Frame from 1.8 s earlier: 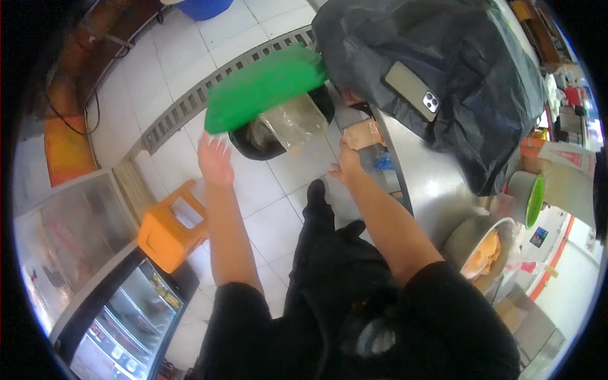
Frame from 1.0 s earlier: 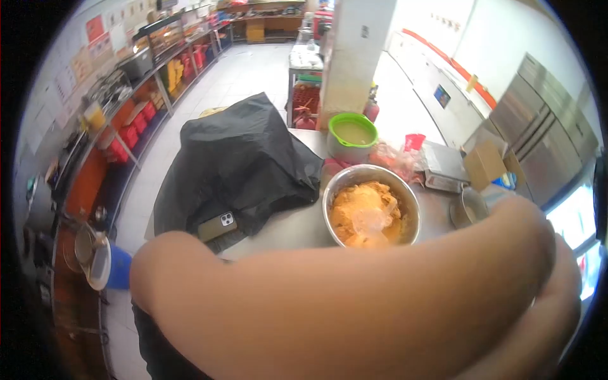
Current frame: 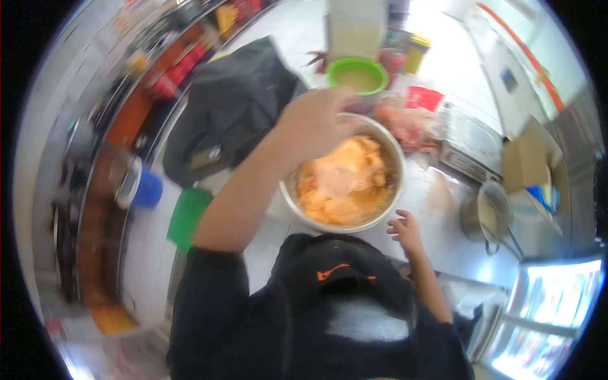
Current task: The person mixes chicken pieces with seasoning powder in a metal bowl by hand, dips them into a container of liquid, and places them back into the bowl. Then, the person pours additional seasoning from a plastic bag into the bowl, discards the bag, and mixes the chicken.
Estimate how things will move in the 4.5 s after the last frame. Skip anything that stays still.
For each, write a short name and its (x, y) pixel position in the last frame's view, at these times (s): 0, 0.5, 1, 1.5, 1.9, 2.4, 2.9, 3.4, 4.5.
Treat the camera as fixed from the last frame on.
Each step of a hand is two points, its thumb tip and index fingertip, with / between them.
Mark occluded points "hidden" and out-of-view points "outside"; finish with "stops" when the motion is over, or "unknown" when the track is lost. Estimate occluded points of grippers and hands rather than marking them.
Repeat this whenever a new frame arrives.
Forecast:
left hand: (358, 121)/(348, 104) (340, 121)/(336, 98) (347, 201)/(347, 182) (333, 158)/(336, 172) (343, 177)/(339, 192) (354, 203)/(352, 199) (333, 155)/(360, 154) (329, 143)/(351, 137) (326, 169)/(326, 188)
right hand: (389, 220)/(391, 214) (384, 212)/(395, 201) (427, 211)/(433, 203) (417, 208)/(419, 203) (369, 176)/(378, 167) (351, 180)/(352, 183) (337, 203)/(338, 199) (333, 211)/(333, 209) (379, 181)/(376, 182)

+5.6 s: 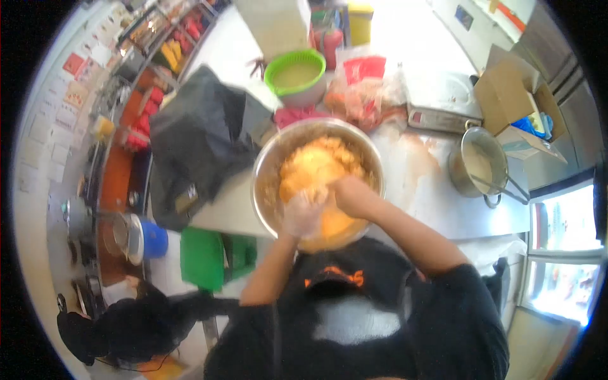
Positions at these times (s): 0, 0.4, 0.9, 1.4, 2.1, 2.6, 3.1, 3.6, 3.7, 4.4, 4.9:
left hand: (318, 205)/(326, 192) (343, 212)/(337, 212) (355, 220)/(346, 218) (350, 221)/(343, 219) (269, 163)/(275, 166) (313, 189)/(314, 198) (286, 150)/(289, 149) (280, 164)/(285, 170) (280, 164)/(288, 169) (314, 185)/(311, 192) (285, 143)/(287, 141)
right hand: (337, 195)/(331, 191) (335, 166)/(320, 170) (325, 171)/(322, 156) (337, 162)/(338, 147) (312, 200)/(307, 196) (319, 229)/(313, 216) (340, 150)/(338, 147) (304, 168)/(313, 166) (304, 180)/(312, 179) (316, 192)/(313, 197) (343, 154)/(340, 149)

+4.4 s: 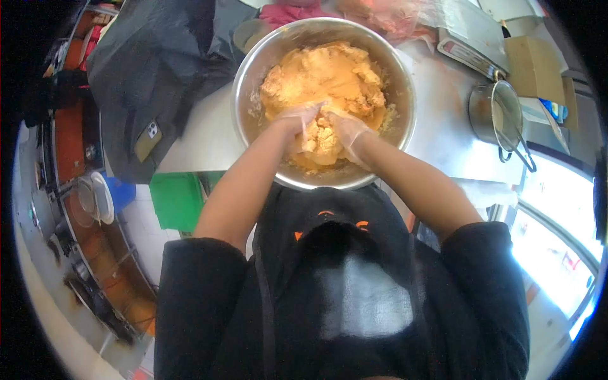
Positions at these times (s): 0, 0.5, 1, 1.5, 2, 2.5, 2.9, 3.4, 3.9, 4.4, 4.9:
batch of seasoned chicken pieces: (322, 103) (333, 85) (329, 90) (328, 90) (320, 92) (324, 93) (298, 113) (298, 111) (291, 106) (288, 113) (281, 103)
left hand: (326, 107)/(317, 113) (295, 53)/(294, 48) (282, 83)/(280, 83) (284, 77)/(274, 83) (276, 54)/(279, 60) (291, 54)/(306, 67) (282, 100)/(264, 88) (268, 96)/(254, 69) (277, 95)/(266, 79) (248, 121)/(255, 119) (268, 89)/(261, 82)
right hand: (330, 116)/(323, 121) (378, 75)/(370, 67) (328, 142)/(330, 140) (333, 163)/(326, 157) (360, 48)/(356, 46) (344, 49)/(340, 56) (327, 103)/(329, 104) (311, 54)/(320, 60) (294, 89)/(291, 85) (291, 65)/(296, 63) (280, 100)/(274, 90)

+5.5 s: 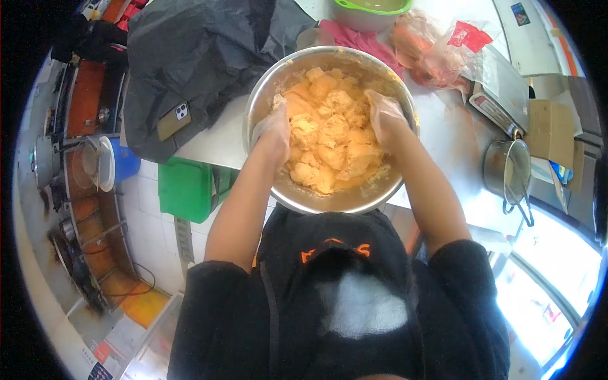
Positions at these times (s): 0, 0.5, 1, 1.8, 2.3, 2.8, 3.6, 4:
left hand: (284, 99)/(283, 105) (332, 106)/(319, 105) (285, 104)/(293, 112) (290, 74)/(285, 84) (322, 67)/(319, 78) (255, 69)/(276, 77) (318, 83)/(302, 98) (298, 77)/(293, 91)
right hand: (373, 98)/(366, 97) (335, 116)/(332, 112) (363, 96)/(362, 90) (356, 101)/(351, 89) (341, 68)/(338, 73) (359, 113)/(348, 93) (340, 125)/(336, 107) (371, 89)/(367, 82)

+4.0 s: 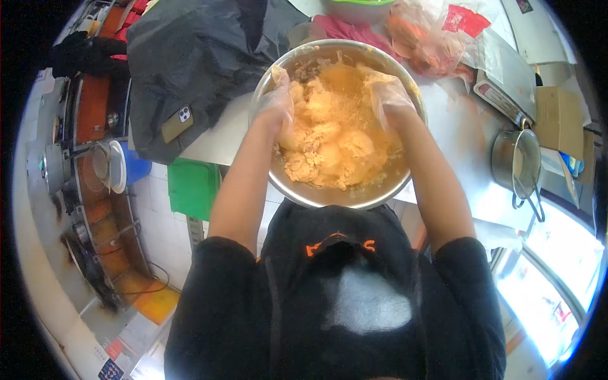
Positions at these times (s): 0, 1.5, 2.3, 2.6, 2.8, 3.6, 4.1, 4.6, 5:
batch of seasoned chicken pieces: (333, 131) (336, 140) (343, 138) (345, 135) (348, 131) (344, 134) (345, 133) (344, 134) (350, 133)
left hand: (291, 75)/(289, 89) (333, 111)/(331, 117) (333, 115)/(327, 120) (341, 113)/(336, 111) (334, 118)/(336, 105) (348, 124)/(339, 124) (301, 113)/(306, 114) (337, 116)/(344, 121) (315, 113)/(307, 101)
right hand: (364, 81)/(360, 75) (336, 118)/(336, 125) (364, 107)/(358, 114) (356, 108)/(351, 110) (387, 91)/(369, 102) (347, 125)/(343, 121) (386, 114)/(378, 107) (355, 136)/(349, 121) (393, 127)/(385, 114)

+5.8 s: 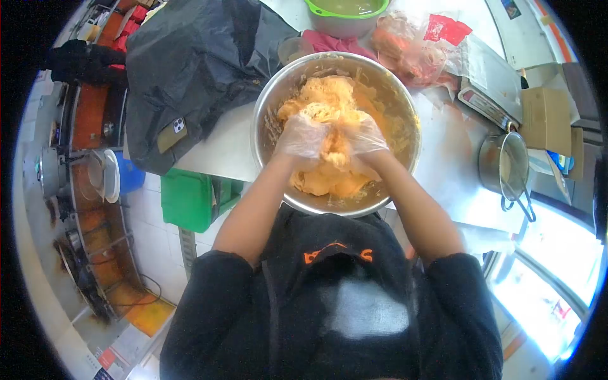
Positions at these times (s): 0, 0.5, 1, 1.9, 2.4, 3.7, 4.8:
batch of seasoned chicken pieces: (329, 135) (331, 135) (329, 137) (339, 143) (337, 149) (381, 130) (333, 153)
left hand: (328, 119)/(321, 114) (304, 70)/(299, 86) (290, 86)/(296, 94) (309, 106)/(313, 111) (323, 132)/(309, 127) (331, 154)/(318, 144) (321, 126)/(314, 122)
right hand: (340, 124)/(340, 122) (338, 85)/(332, 88) (352, 95)/(355, 89) (353, 126)/(346, 116) (369, 128)/(370, 130) (367, 154)/(367, 148) (363, 146)/(363, 144)

